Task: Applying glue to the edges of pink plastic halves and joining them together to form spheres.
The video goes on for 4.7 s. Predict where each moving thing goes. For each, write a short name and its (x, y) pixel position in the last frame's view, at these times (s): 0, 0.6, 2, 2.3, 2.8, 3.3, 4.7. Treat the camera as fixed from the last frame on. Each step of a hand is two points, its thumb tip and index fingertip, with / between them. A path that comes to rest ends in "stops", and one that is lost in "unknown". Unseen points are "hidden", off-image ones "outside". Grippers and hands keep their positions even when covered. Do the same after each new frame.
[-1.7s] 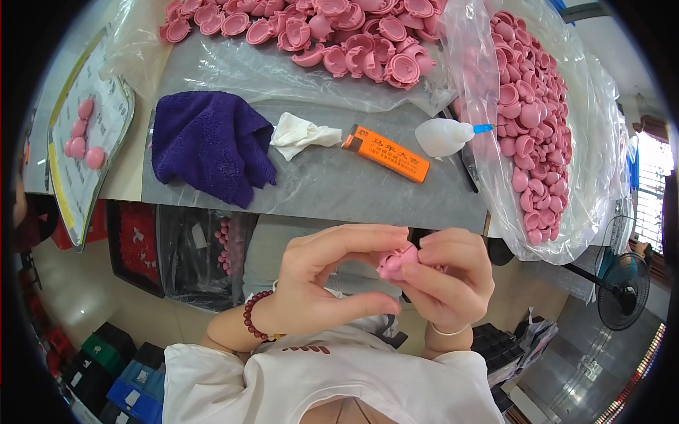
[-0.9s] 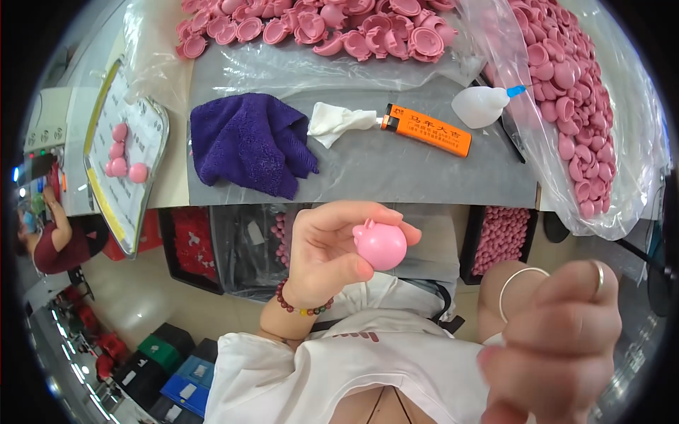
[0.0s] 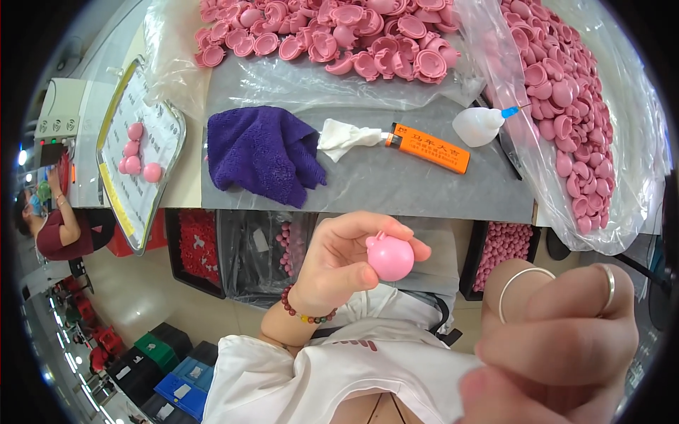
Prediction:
pink plastic sphere: (390, 258) (385, 256) (387, 255) (382, 258) (390, 257) (395, 255) (122, 180)
left hand: (375, 278)/(398, 227) (361, 277)/(398, 224) (363, 273)/(399, 228) (358, 277)/(396, 227) (365, 278)/(404, 227) (368, 275)/(404, 227) (130, 177)/(116, 167)
right hand: (532, 414)/(544, 392) (545, 411)/(558, 396) (553, 410)/(568, 411) (530, 416)/(544, 420) (540, 421)/outside outside (515, 165)/(533, 147)

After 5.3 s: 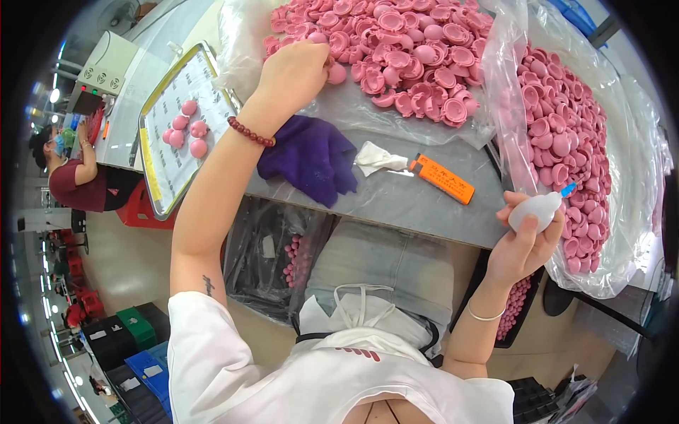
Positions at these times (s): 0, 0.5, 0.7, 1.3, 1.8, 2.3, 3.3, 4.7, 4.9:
glue bottle with blue nozzle: (537, 212) (511, 231) (484, 246) (496, 285) (495, 284) (494, 281) (479, 158) stops
pink plastic half shell: (335, 73) (435, 249) (421, 251) (422, 244) (426, 246) (421, 248) (415, 251) (421, 256) (429, 252)
left hand: (329, 68)/(322, 56) (413, 255)/(429, 238) (430, 270)/(434, 244) (413, 269)/(420, 213) (416, 271)/(420, 219) (416, 279)/(418, 225) (386, 252)/(419, 215) (405, 243)/(444, 242) (408, 243)/(449, 233)
right hand: (536, 213)/(540, 197) (524, 246)/(506, 216) (486, 260)/(478, 230) (492, 348)/(491, 261) (493, 344)/(484, 260) (493, 344)/(484, 252) (562, 210)/(575, 204) (500, 278)/(533, 234) (496, 285)/(530, 233)

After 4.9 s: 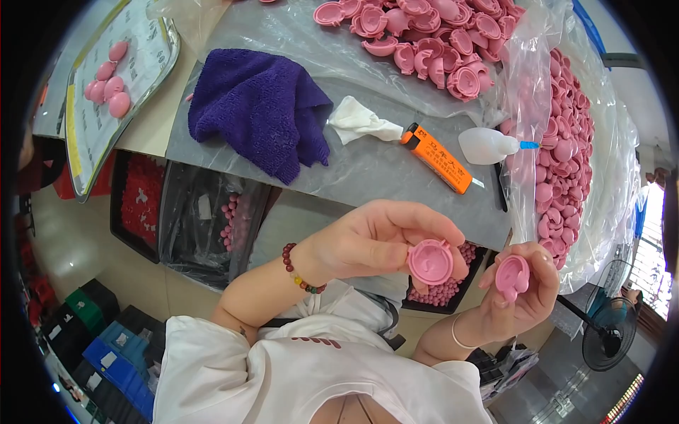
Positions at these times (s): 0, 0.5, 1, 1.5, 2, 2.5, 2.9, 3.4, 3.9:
glue bottle with blue nozzle: (489, 145) (489, 145) (489, 145) (489, 145) (489, 145) (489, 145) (498, 145) (519, 208) (512, 206)
pink plastic half shell: (431, 262) (452, 272) (453, 272) (454, 273) (454, 269) (437, 262) (407, 240) (401, 224) (411, 265)
pink plastic half shell: (511, 277) (467, 278) (467, 276) (467, 277) (461, 272) (430, 262) (407, 240) (401, 224) (412, 270)
left hand: (408, 251)/(454, 237) (438, 293)/(460, 247) (441, 287)/(462, 251) (441, 289)/(464, 250) (440, 298)/(461, 246) (430, 294)/(447, 235) (389, 255)/(423, 212) (353, 200)/(428, 205) (406, 294)/(435, 239)
right hand: (496, 299)/(537, 247) (456, 284)/(488, 263) (450, 283)/(483, 258) (445, 289)/(483, 260) (439, 282)/(478, 260) (506, 240)/(533, 233) (486, 152)/(515, 138) (516, 209)/(509, 185) (508, 208)/(499, 183)

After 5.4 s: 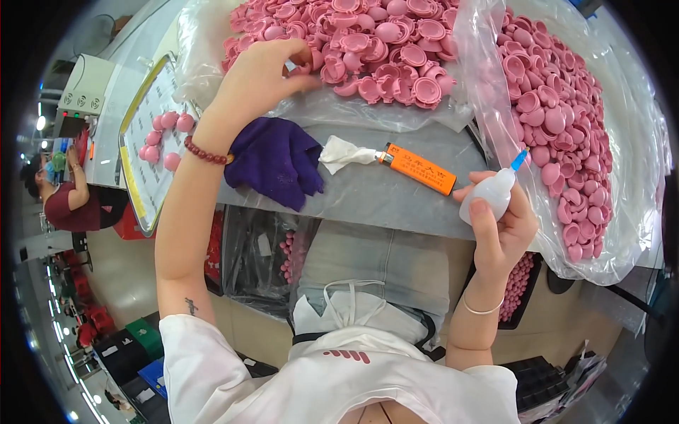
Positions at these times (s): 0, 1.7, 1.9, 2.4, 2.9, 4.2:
glue bottle with blue nozzle: (489, 197) (478, 331) (468, 327) (477, 325) (480, 318) (469, 158)
pink plastic half shell: (302, 70) (404, 265) (404, 266) (404, 269) (399, 262) (397, 256)
left hand: (304, 74)/(305, 58) (391, 286)/(398, 233) (391, 286)/(398, 235) (392, 292)/(398, 242) (386, 277)/(396, 247) (387, 279)/(394, 225)
right hand: (480, 199)/(478, 178) (484, 394)/(479, 290) (468, 390)/(459, 295) (474, 384)/(467, 283) (472, 374)/(474, 274) (491, 228)/(502, 203)

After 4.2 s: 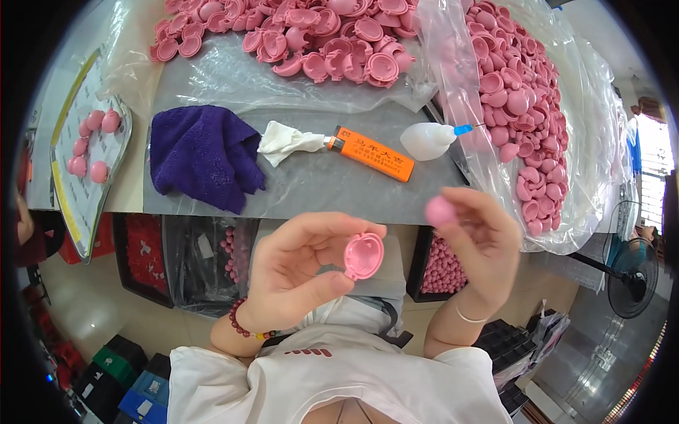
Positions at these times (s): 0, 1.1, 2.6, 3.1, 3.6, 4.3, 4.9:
glue bottle with blue nozzle: (430, 140) (430, 140) (473, 166) (469, 166) (461, 170) (446, 244) (495, 263)
pink plastic half shell: (363, 257) (382, 261) (353, 253) (312, 283) (164, 208) (87, 150) (87, 150)
pink plastic half shell: (440, 212) (399, 259) (353, 253) (312, 283) (164, 208) (87, 150) (87, 150)
left hand: (356, 285)/(354, 221) (369, 278)/(378, 231) (317, 279)/(369, 233) (310, 301)/(296, 248) (124, 92)/(120, 77) (379, 252)/(354, 215) (359, 284)/(367, 213)
right hand: (454, 212)/(465, 186) (390, 265)/(414, 237) (473, 174)/(477, 144) (472, 176)/(473, 143) (459, 178)/(458, 150) (467, 252)/(433, 189) (509, 302)/(505, 233)

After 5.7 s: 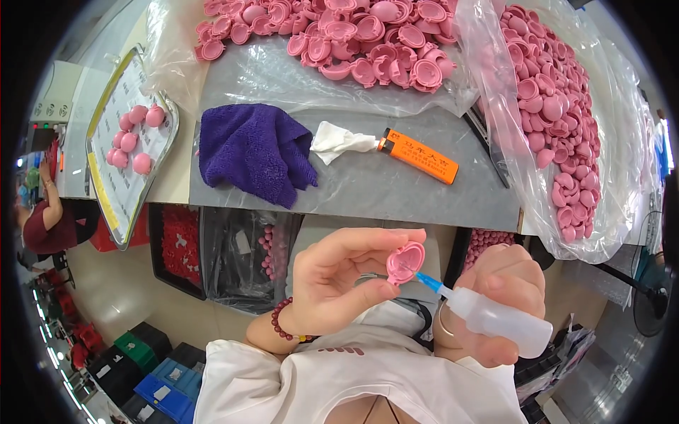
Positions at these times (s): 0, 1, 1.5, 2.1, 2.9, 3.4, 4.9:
glue bottle with blue nozzle: (500, 321) (526, 229) (474, 136) stops
pink plastic half shell: (405, 262) (394, 254) (384, 261) (401, 253) (418, 259) (404, 266) (349, 280)
pink plastic half shell: hidden hidden hidden (470, 198) (430, 258) (400, 267) (349, 280)
left hand: (400, 295)/(395, 235) (379, 278)/(374, 218) (362, 288)/(380, 228) (385, 284)/(394, 223) (414, 289)/(418, 235) (406, 307)/(411, 241) (369, 324)/(353, 256)
right hand: (493, 389)/(487, 280) (517, 239)/(532, 194) (548, 165)/(574, 158) (474, 214)/(480, 188) (420, 263)/(438, 240) (492, 177)/(522, 157) (371, 171)/(353, 154)

